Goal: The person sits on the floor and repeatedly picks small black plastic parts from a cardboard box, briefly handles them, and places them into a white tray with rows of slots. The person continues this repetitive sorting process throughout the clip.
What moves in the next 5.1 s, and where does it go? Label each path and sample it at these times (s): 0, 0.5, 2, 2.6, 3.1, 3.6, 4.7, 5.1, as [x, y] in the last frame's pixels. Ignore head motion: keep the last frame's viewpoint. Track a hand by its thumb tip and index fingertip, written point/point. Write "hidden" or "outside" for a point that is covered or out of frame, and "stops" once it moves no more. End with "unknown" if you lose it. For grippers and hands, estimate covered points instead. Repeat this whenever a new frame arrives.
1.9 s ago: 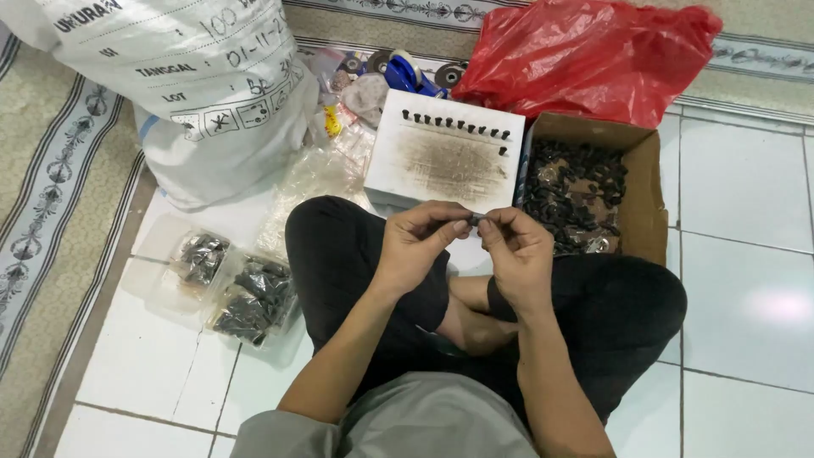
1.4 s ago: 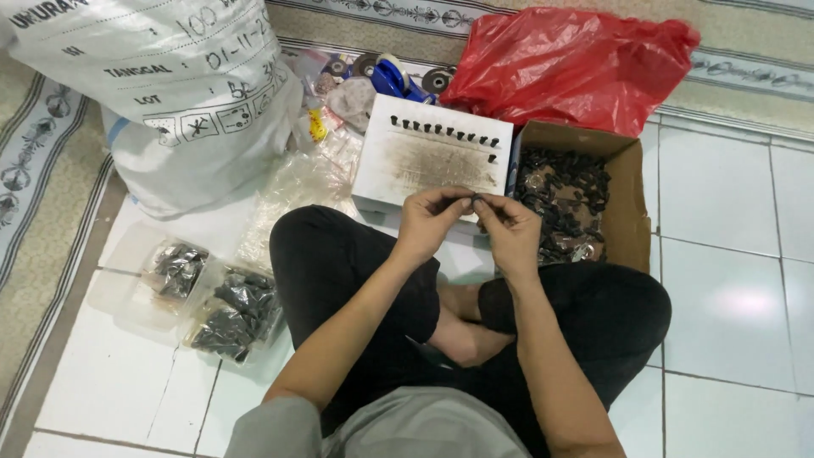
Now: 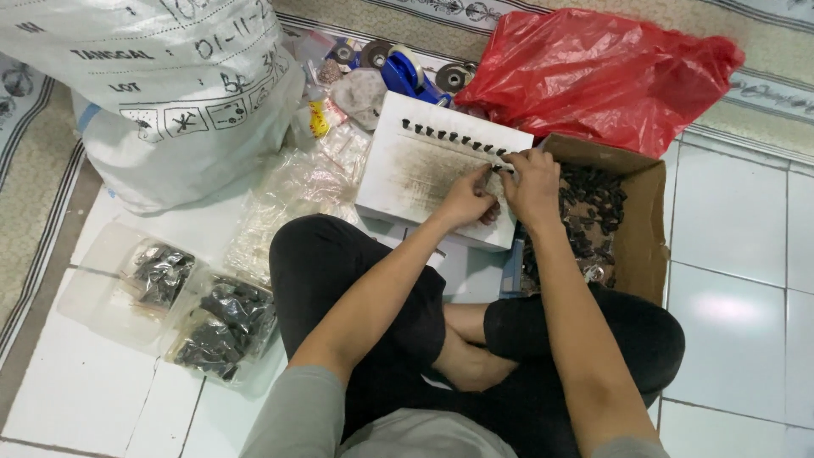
small black plastic part: hidden hidden hidden [551, 186] [479, 179] [480, 172] [488, 191] [481, 165]
left hand: [497, 201]/[493, 170] [551, 228]/[555, 222] [555, 213]/[534, 206] [562, 188]/[558, 183] [480, 177]/[482, 174] [474, 168]/[475, 165] [486, 187]/[485, 185] [470, 186]/[468, 162]
right hand: [503, 171]/[505, 164] [545, 222]/[547, 215] [541, 215]/[552, 222] [589, 194]/[584, 198] [500, 183]/[496, 186] [485, 174]/[483, 177] [485, 196]/[489, 192] [481, 170]/[485, 164]

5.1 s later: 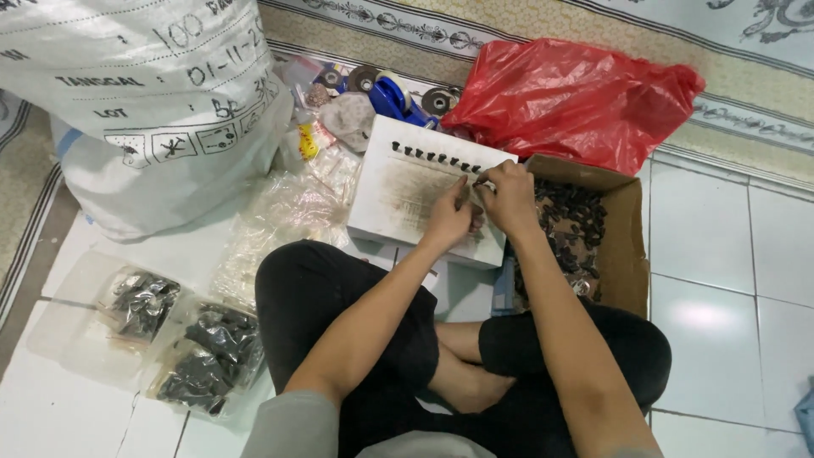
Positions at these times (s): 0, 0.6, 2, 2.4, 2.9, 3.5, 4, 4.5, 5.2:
small black plastic part: hidden hidden hidden hidden hidden hidden [545, 206] [467, 205] [463, 200]
left hand: [471, 204]/[468, 180] [474, 207]/[472, 182] [540, 223]/[532, 225] [530, 222]/[527, 229] [564, 205]/[562, 199] [571, 205]/[567, 198] [552, 213]/[556, 200] [471, 212]/[474, 194] [455, 199]/[459, 188]
right hand: [479, 188]/[482, 182] [478, 187]/[480, 181] [534, 228]/[528, 223] [529, 225]/[525, 226] [566, 228]/[565, 222] [538, 223]/[545, 211] [568, 206]/[563, 208] [502, 218]/[496, 220] [474, 200]/[472, 207]

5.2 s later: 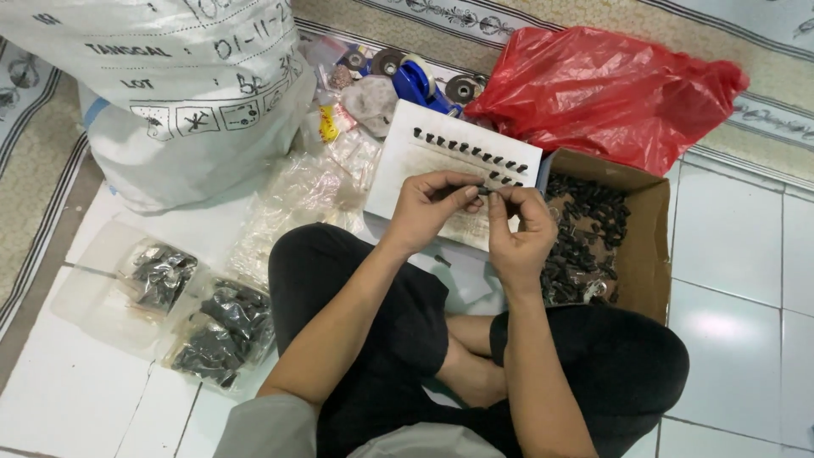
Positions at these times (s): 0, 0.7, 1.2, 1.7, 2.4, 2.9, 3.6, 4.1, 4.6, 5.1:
small black plastic part: [483, 191] [488, 199] [482, 190] [485, 169] stops
left hand: [476, 189]/[481, 177] [488, 198]/[492, 187] [478, 188]/[481, 178] [467, 191]/[469, 165] [479, 204]/[477, 176] [480, 199]/[475, 178] [554, 216]/[553, 222] [555, 215]/[553, 221] [562, 215]/[560, 222] [574, 214]/[570, 221]
right hand: [497, 191]/[494, 197] [500, 193]/[496, 200] [485, 194]/[488, 191] [490, 173]/[492, 169] [490, 179]/[490, 171] [514, 172]/[518, 159] [570, 231]/[560, 222] [582, 225]/[566, 225] [571, 225]/[564, 219] [576, 217]/[576, 226]

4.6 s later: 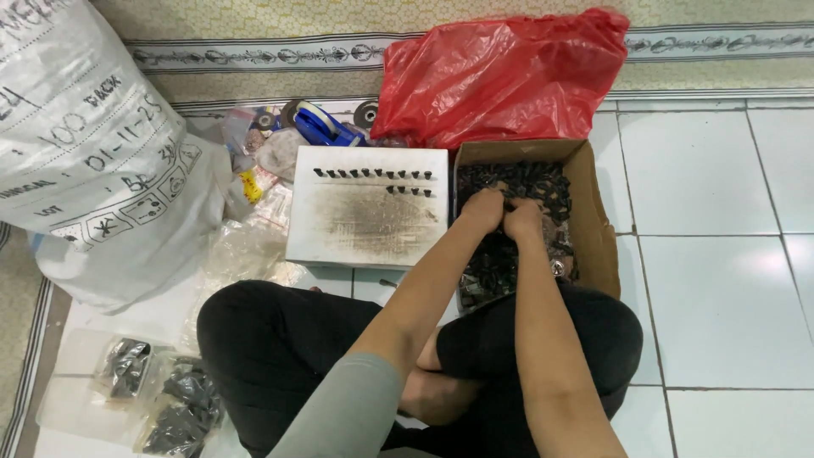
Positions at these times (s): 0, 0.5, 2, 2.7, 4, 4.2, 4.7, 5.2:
left hand: [492, 207]/[494, 214] [499, 203]/[501, 211] [344, 199]/[353, 190] [349, 203]/[357, 194] [359, 222]/[356, 191] [362, 220]/[358, 190] [372, 212]/[373, 199] [492, 193]/[494, 190]
right hand: [509, 213]/[505, 208] [513, 203]/[523, 210] [365, 199]/[365, 199] [362, 203]/[362, 200] [380, 189]/[378, 185] [378, 193]/[375, 184] [464, 174]/[468, 161] [513, 205]/[513, 194]

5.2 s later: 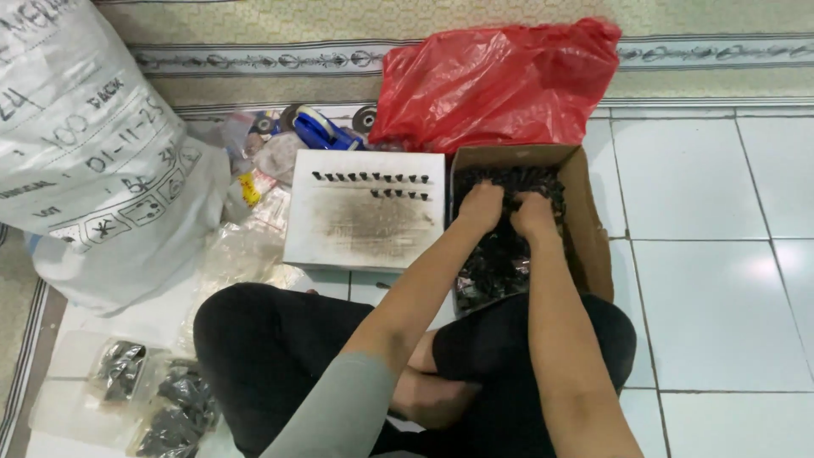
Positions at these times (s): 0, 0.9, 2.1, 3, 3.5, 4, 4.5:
small black plastic part: hidden hidden [370, 216] [388, 216] [381, 223] [383, 219] [386, 197]
left hand: [493, 198]/[495, 196] [502, 204]/[501, 210] [350, 227]/[358, 215] [346, 229]/[350, 215] [348, 230]/[351, 218] [351, 226]/[353, 216] [329, 226]/[331, 207]
right hand: [513, 211]/[513, 200] [514, 209]/[517, 218] [444, 234]/[445, 231] [365, 224]/[363, 227] [351, 235]/[350, 239] [353, 231]/[351, 235] [368, 204]/[371, 200]

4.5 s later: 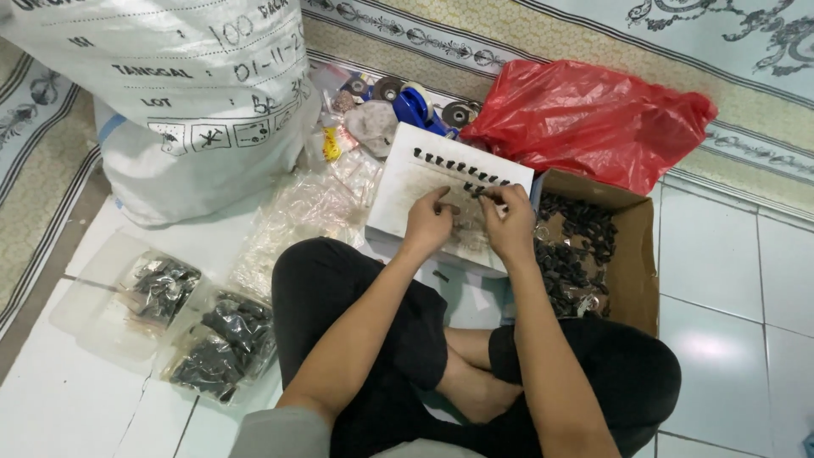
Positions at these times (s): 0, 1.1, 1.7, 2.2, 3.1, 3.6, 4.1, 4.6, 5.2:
small black plastic part: [478, 193] [447, 180] [456, 179] [456, 179] [456, 179] [456, 179] [456, 179] [456, 179] hidden
small black plastic part: hidden hidden hidden hidden hidden hidden hidden [586, 218] [466, 189]
left hand: [451, 206]/[449, 189] [461, 206]/[450, 179] [577, 241]/[579, 238] [571, 232]/[570, 233] [571, 227]/[568, 227] [572, 227]/[558, 227] [580, 229]/[569, 231] [584, 221]/[587, 212] [464, 194]/[465, 177]
right hand: [484, 196]/[487, 193] [483, 187]/[486, 181] [578, 257]/[576, 248] [582, 249]/[577, 245] [580, 239]/[571, 241] [570, 243]/[571, 242] [575, 238]/[572, 242] [598, 229]/[598, 233] [506, 213]/[503, 213]

